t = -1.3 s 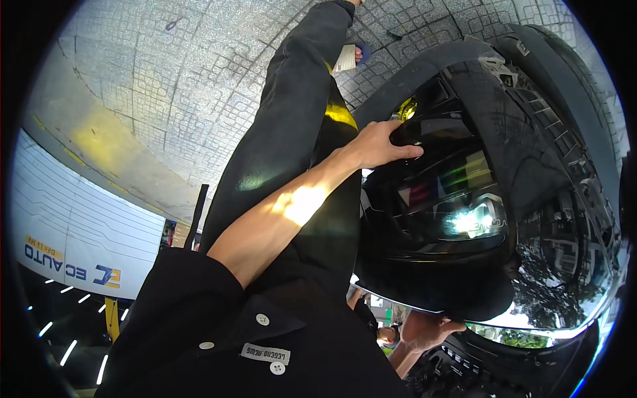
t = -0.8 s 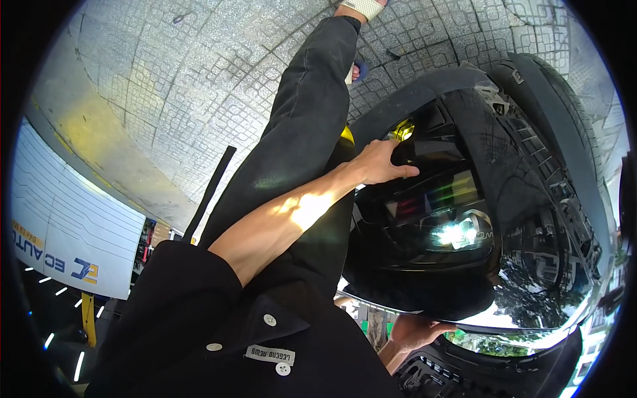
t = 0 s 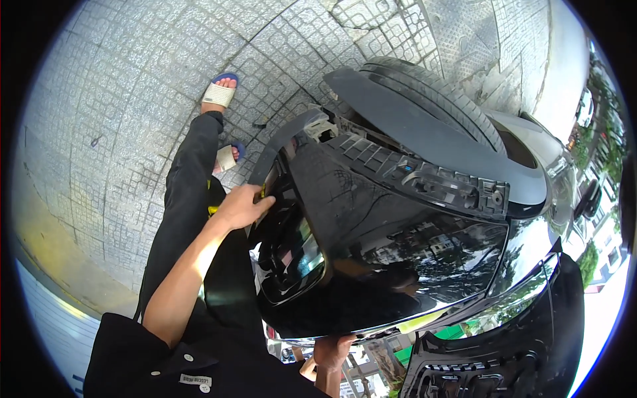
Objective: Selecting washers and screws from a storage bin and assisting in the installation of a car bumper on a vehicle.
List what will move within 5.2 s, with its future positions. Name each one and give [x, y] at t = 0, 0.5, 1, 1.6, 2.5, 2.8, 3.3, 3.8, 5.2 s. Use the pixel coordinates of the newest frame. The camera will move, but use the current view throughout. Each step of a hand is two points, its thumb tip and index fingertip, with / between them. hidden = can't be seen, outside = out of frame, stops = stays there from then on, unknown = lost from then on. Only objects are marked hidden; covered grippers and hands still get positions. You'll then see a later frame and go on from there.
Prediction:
glossy black car front bumper: [343, 244] [354, 251] [345, 237] [344, 250] [343, 241] [401, 269] [404, 270] [407, 258] [411, 275]
gray plastic wheel arch trim: [438, 137] [438, 137] [479, 129] [508, 177] stops
left hand: [273, 203]/[264, 192] [414, 171]/[409, 120] [402, 87]/[442, 77] [352, 158]/[363, 116] [470, 219]/[466, 194] [500, 224]/[476, 201] [504, 233]/[486, 204] [498, 225]/[477, 189] [511, 238]/[483, 196]
right hand: [350, 341]/[343, 309] [320, 337]/[312, 330] [309, 330]/[299, 324] [323, 336]/[306, 329] [320, 326]/[307, 324] [321, 325]/[311, 323] [337, 329]/[318, 320] [324, 327]/[312, 324] [332, 330]/[318, 326]

